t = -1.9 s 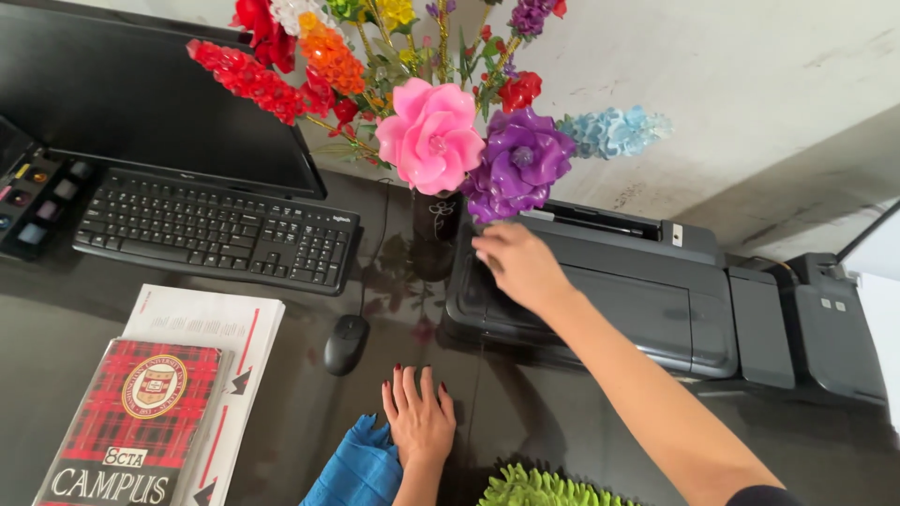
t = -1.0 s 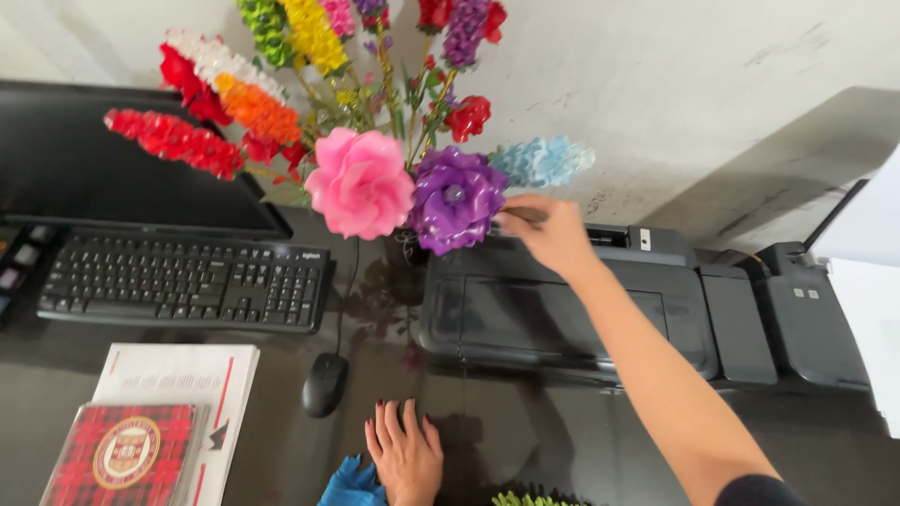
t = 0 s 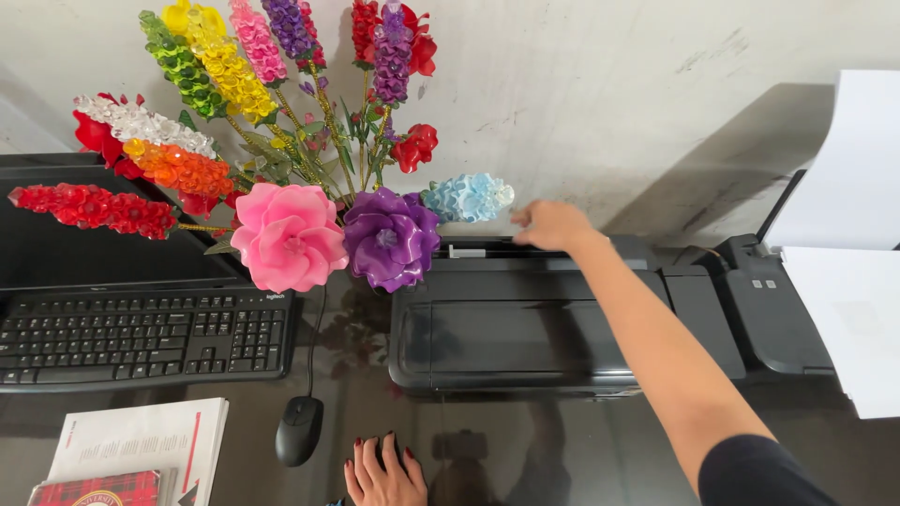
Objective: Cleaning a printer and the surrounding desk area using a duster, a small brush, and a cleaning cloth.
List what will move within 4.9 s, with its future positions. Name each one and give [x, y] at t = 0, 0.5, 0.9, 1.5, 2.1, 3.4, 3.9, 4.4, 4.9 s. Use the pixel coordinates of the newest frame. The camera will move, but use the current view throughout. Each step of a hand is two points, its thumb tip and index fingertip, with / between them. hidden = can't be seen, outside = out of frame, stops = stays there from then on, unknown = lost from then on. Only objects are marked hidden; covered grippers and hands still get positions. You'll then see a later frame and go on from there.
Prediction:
small wooden-handled paintbrush: [519, 205] [546, 180] [559, 144] [551, 127] [647, 120] [608, 158] [636, 141] [599, 190] [496, 235]
black printer paper support: [509, 243] [525, 221] [542, 205] [534, 194] stops
right hand: [522, 240]/[524, 226] [539, 196]/[542, 190] [552, 166]/[553, 163] [544, 140]/[556, 141] [682, 96]/[665, 107] [609, 149]/[609, 148] [632, 144]/[630, 135] [608, 187]/[614, 180] [503, 251]/[497, 237]

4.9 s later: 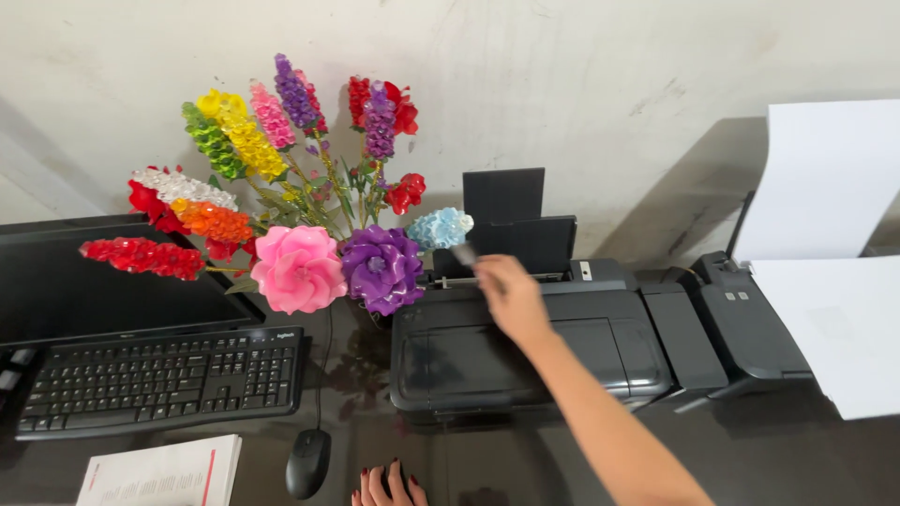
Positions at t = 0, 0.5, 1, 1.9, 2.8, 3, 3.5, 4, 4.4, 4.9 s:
small wooden-handled paintbrush: [475, 266] [548, 266] [599, 230] [564, 224] [601, 274] [605, 262] [592, 254] [549, 207] [450, 262] [592, 272]
black printer paper support: [503, 225] [503, 225] [503, 225] [512, 237] [500, 258] [498, 261] [497, 269] [504, 274] stops
right hand: [483, 280]/[477, 267] [548, 275]/[547, 272] [598, 239]/[595, 232] [559, 245]/[560, 233] [526, 249]/[513, 237] [525, 249]/[517, 243] [522, 260]/[524, 259] [574, 169]/[556, 181] [461, 232]/[455, 233] [606, 244]/[600, 250]

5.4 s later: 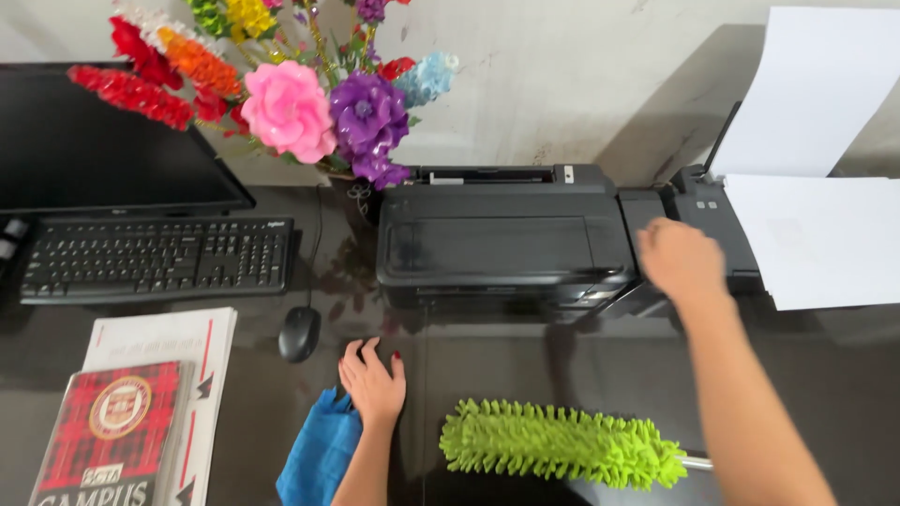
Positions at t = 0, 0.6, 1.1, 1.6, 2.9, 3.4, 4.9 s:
small wooden-handled paintbrush: [498, 236] [377, 345] [429, 331] [433, 335] [579, 314] hidden [570, 351]
black printer output tray: hidden hidden hidden hidden [516, 312] [513, 307] [505, 340]
left hand: [396, 358]/[373, 341] [403, 413]/[401, 397] [388, 440]/[395, 428] [388, 436]/[398, 428] [480, 347]/[482, 344] [479, 297]/[472, 298] [476, 349]/[474, 356]
right hand: [648, 237]/[655, 241] [378, 340]/[383, 339] [429, 366]/[418, 352] [433, 366]/[425, 357] [561, 330]/[565, 327] [554, 337]/[562, 337] [600, 382]/[591, 368]

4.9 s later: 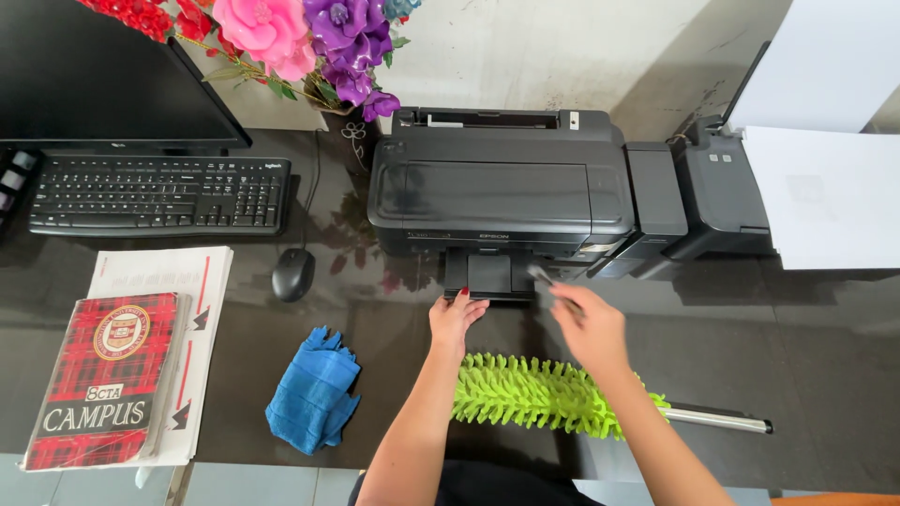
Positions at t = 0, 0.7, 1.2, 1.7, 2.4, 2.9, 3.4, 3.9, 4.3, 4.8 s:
small wooden-handled paintbrush: [551, 287] [514, 272] [490, 262] [533, 262] [519, 283] [494, 281] [470, 274] [511, 261] [469, 251] [504, 261]
black printer output tray: [489, 277] [471, 272] [472, 276] [485, 278] stops
left hand: [461, 286]/[459, 294] [440, 288]/[439, 292] [437, 294]/[437, 293] [438, 299]/[439, 296] [453, 297]/[432, 279] [451, 300]/[424, 273] stops
right hand: [579, 317]/[570, 304] [486, 284]/[476, 288] [507, 276]/[492, 283] [548, 267]/[534, 262] [536, 284]/[523, 281] [496, 280]/[501, 292] [482, 270]/[480, 268] [517, 275]/[514, 269] [480, 257]/[474, 260] [504, 279]/[500, 273]

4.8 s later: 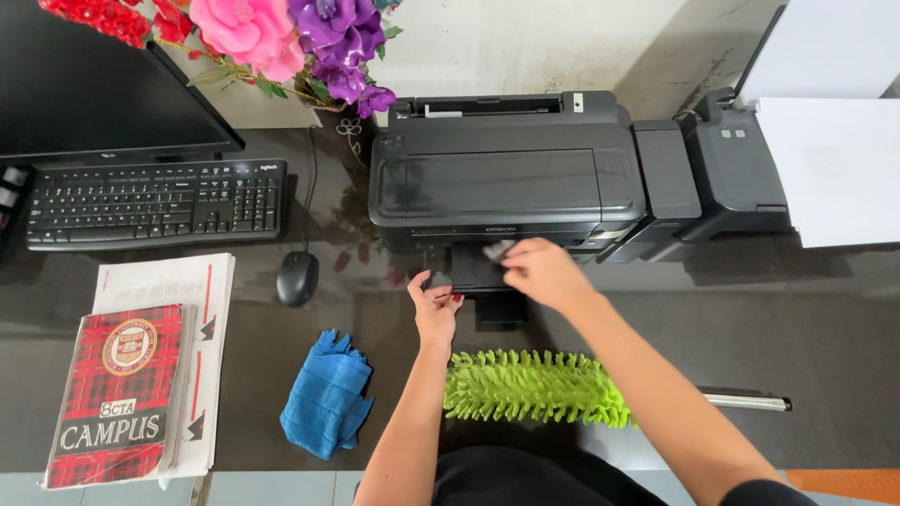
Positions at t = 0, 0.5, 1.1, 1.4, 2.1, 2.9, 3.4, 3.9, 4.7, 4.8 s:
small wooden-handled paintbrush: [508, 256] [596, 278] [588, 281] [559, 311] [511, 267] [531, 292] [550, 286] [554, 287] [473, 297] [448, 325]
black printer output tray: [488, 267] [496, 269] [497, 267] [495, 266] [493, 257] [492, 241] stops
left hand: [457, 297]/[426, 274] [454, 289]/[436, 270] [458, 281]/[435, 269] [476, 285]/[449, 277] [475, 250]/[464, 260] [465, 295]/[468, 279] [471, 395]/[473, 379] [464, 386]/[467, 378] [449, 391]/[453, 377] [450, 391]/[455, 378]
right hand: [509, 274]/[504, 267] [610, 281]/[601, 273] [584, 272]/[591, 280] [552, 295]/[553, 307] [515, 252]/[512, 256] [529, 300]/[540, 296] [545, 291]/[552, 284] [548, 290]/[554, 283] [471, 311]/[471, 299] [453, 329]/[449, 328]

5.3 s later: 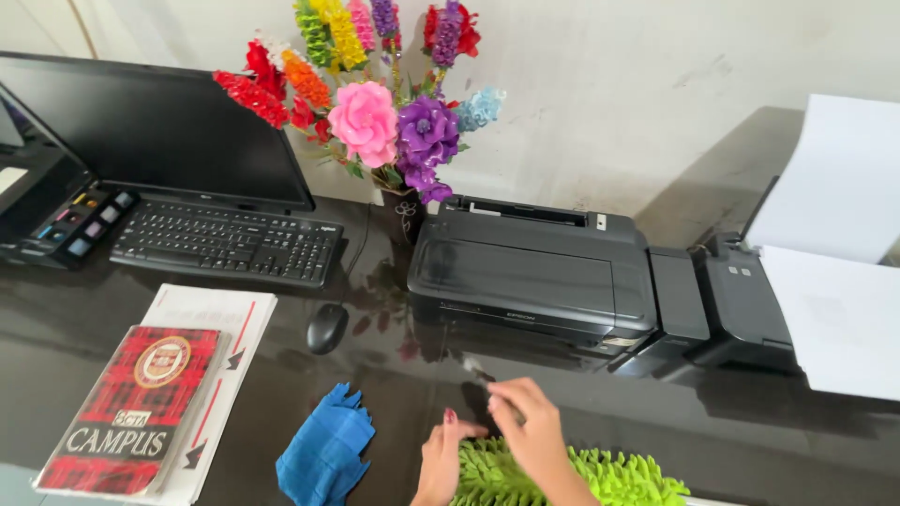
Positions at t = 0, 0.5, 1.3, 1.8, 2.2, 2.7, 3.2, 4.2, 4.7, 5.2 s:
small wooden-handled paintbrush: [487, 379] [287, 384] [272, 411] stops
green microfiber duster: [591, 481] [591, 481] [596, 483] [610, 474] [611, 478] [610, 477] [656, 471] [545, 366] [547, 347] [530, 364]
black Epson printer: [540, 274] [540, 274] [540, 274] [540, 274] [540, 274] [542, 261] [544, 257] [556, 244] [554, 244] [548, 249]
left hand: [449, 416]/[483, 438] [286, 397]/[282, 399] [497, 299]/[537, 270] [486, 295]/[538, 280] [451, 294]/[461, 255] [453, 294]/[421, 272] [452, 292]/[420, 263] [453, 267]/[426, 241] [449, 264]/[415, 230] [448, 271]/[413, 240]
right hand: [494, 404]/[490, 387] [501, 452]/[473, 426] outside outside outside outside outside [561, 431]/[571, 387] [569, 392]/[569, 356] [589, 421]/[582, 383]

